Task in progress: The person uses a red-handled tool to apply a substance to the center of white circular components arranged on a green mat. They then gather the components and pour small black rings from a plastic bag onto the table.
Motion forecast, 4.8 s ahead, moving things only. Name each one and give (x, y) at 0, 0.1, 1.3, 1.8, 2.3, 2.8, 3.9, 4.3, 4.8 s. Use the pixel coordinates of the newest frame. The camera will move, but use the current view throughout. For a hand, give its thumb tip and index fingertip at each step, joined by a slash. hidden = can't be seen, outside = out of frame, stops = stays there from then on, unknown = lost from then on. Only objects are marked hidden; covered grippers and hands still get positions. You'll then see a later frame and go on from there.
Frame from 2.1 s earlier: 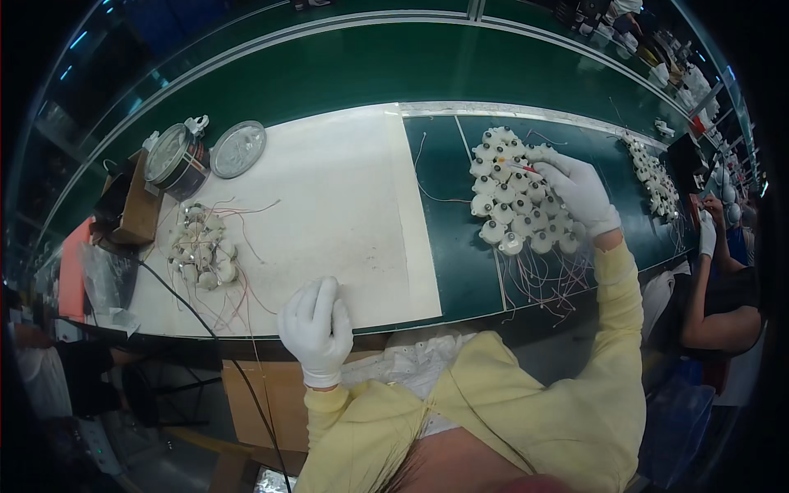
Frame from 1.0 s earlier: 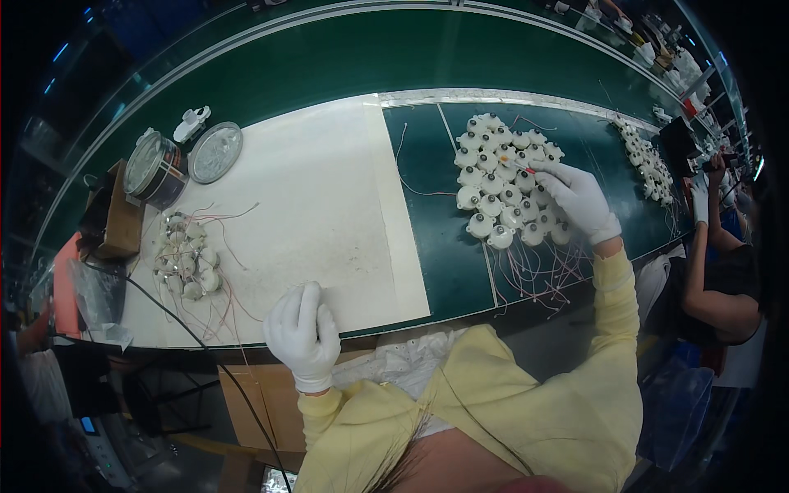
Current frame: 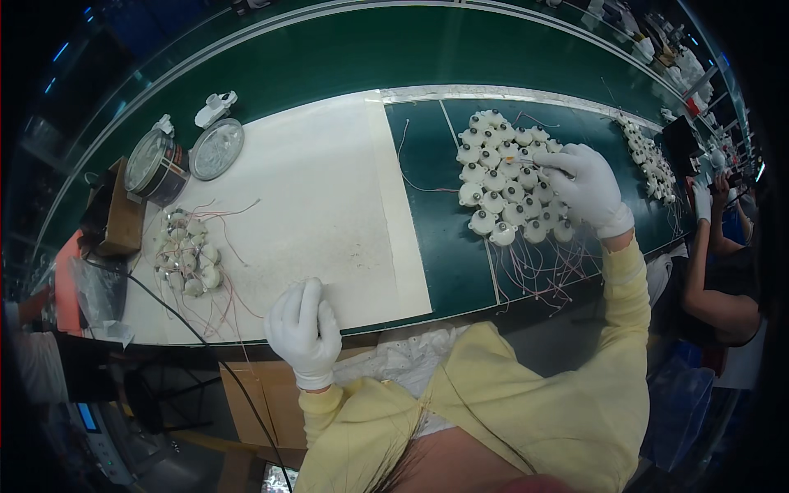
small red-handled brush: (533, 161) (532, 165) (539, 163) (551, 168) (550, 175) (556, 179) (567, 172) (567, 173) (566, 161)
right hand: (552, 172)/(541, 160) (552, 173)/(540, 163) (559, 169)/(545, 161) (572, 179)/(561, 171) (569, 190)/(558, 179) (575, 193)/(563, 180) (586, 187)/(574, 173) (585, 189)/(576, 175) (582, 175)/(574, 162)

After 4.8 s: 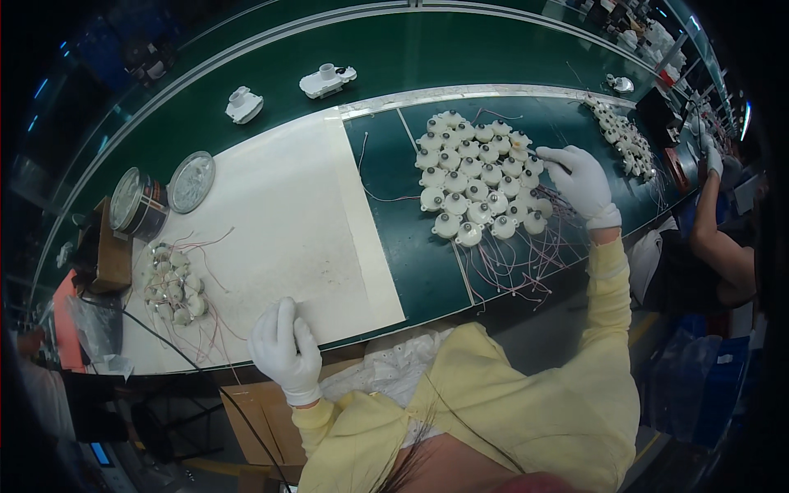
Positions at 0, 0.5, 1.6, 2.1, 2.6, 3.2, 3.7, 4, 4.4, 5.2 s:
small red-handled brush: (534, 152) (538, 156) (550, 164) (546, 179) (550, 176) (548, 182) (556, 175) (555, 181) (558, 177) (531, 182)
right hand: (552, 163)/(542, 152) (556, 168)/(546, 156) (565, 176)/(557, 166) (565, 193)/(554, 182) (568, 197)/(558, 182) (570, 203)/(556, 181) (578, 195)/(564, 175) (581, 197)/(566, 179) (583, 194)/(567, 178) (559, 196)/(544, 184)

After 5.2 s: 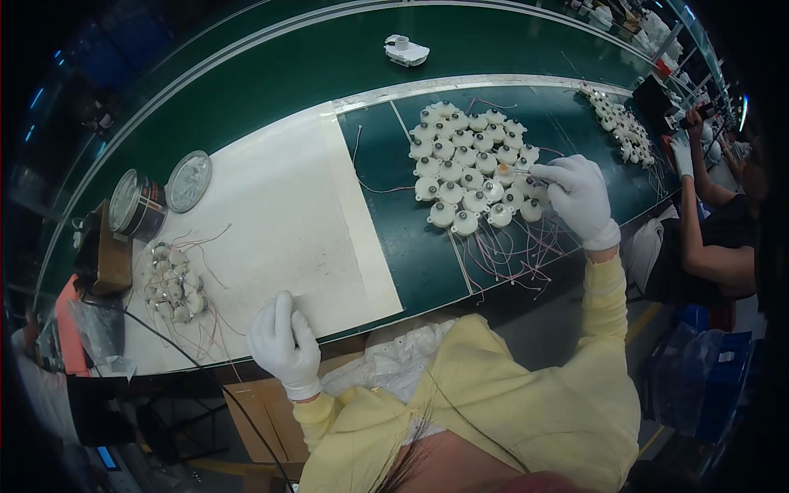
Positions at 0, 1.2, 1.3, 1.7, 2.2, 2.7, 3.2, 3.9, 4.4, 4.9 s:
small red-handled brush: (526, 170) (527, 171) (542, 169) (533, 164) (473, 163) (477, 163) (450, 153) (443, 164) stops
right hand: (556, 183)/(539, 171) (559, 184)/(540, 172) (568, 182)/(550, 168) (561, 178)/(543, 164) (507, 176)/(487, 163) (509, 174)/(488, 163) (482, 171)/(456, 155) (474, 178)/(452, 169) (474, 179)/(453, 166) (479, 175)/(458, 164)

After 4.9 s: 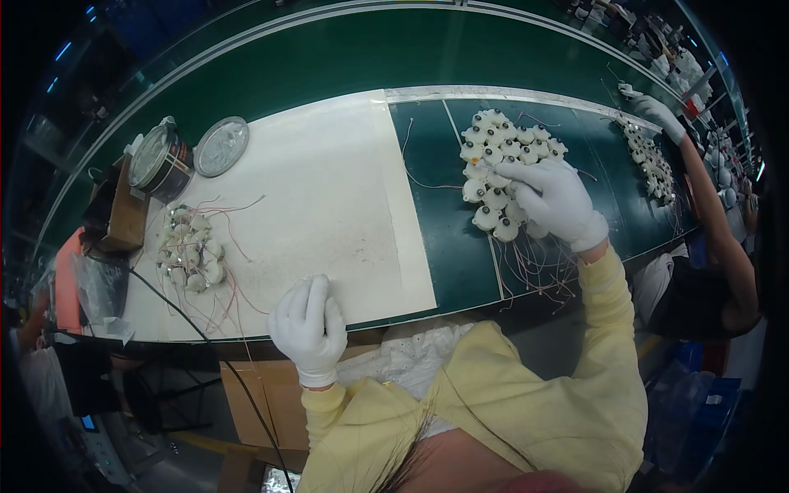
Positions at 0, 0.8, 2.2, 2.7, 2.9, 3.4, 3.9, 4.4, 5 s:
small red-handled brush: (494, 169) (523, 158) (537, 183) (536, 188) (547, 188) (528, 193) (531, 188) (509, 190) (520, 199)
right hand: (522, 186)/(503, 172) (552, 186)/(533, 164) (571, 198)/(555, 179) (572, 198)/(555, 184) (580, 200)/(565, 183) (563, 205)/(547, 189) (566, 202)/(549, 184) (545, 200)/(528, 185) (558, 210)/(540, 194)

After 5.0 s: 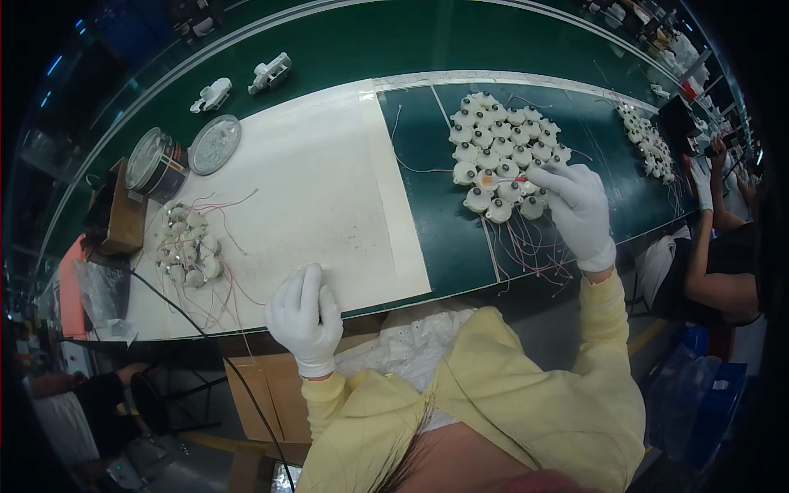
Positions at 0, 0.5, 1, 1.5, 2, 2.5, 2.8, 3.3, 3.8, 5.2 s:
small red-handled brush: (514, 180) (510, 185) (525, 185) (514, 195) (524, 197) (520, 212) (530, 212) (525, 208) (534, 211) (539, 201)
right hand: (553, 190)/(534, 174) (547, 193)/(530, 180) (562, 194)/(547, 178) (542, 205)/(532, 191) (554, 206)/(542, 192) (549, 220)/(537, 205) (559, 220)/(547, 205) (550, 222)/(537, 207) (558, 224)/(545, 211) (568, 218)/(556, 200)

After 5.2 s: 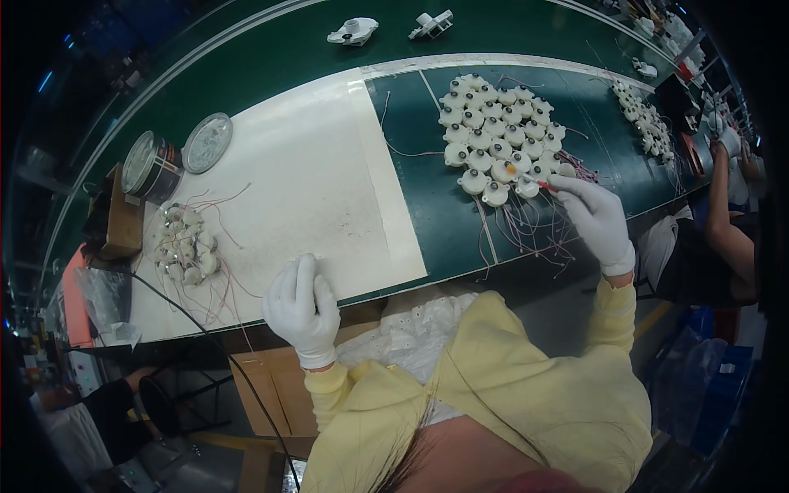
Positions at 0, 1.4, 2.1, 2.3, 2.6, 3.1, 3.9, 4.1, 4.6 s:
small red-handled brush: (535, 181) (525, 172) (531, 169) (531, 173) (535, 168) (540, 162) (552, 154) (493, 96) (222, 108)
left hand: (316, 276)/(308, 257) (318, 276)/(308, 256) (317, 276)/(308, 256) (317, 276)/(308, 256) (318, 276)/(308, 256) (318, 275)/(308, 258) (319, 276)/(309, 260) (331, 276)/(318, 256) (343, 277)/(327, 258)
right hand: (565, 197)/(552, 180) (557, 197)/(543, 173) (563, 192)/(550, 171) (564, 189)/(552, 174) (568, 186)/(555, 171) (571, 181)/(559, 164) (587, 172)/(572, 153) (539, 105)/(511, 85) (220, 96)/(228, 96)

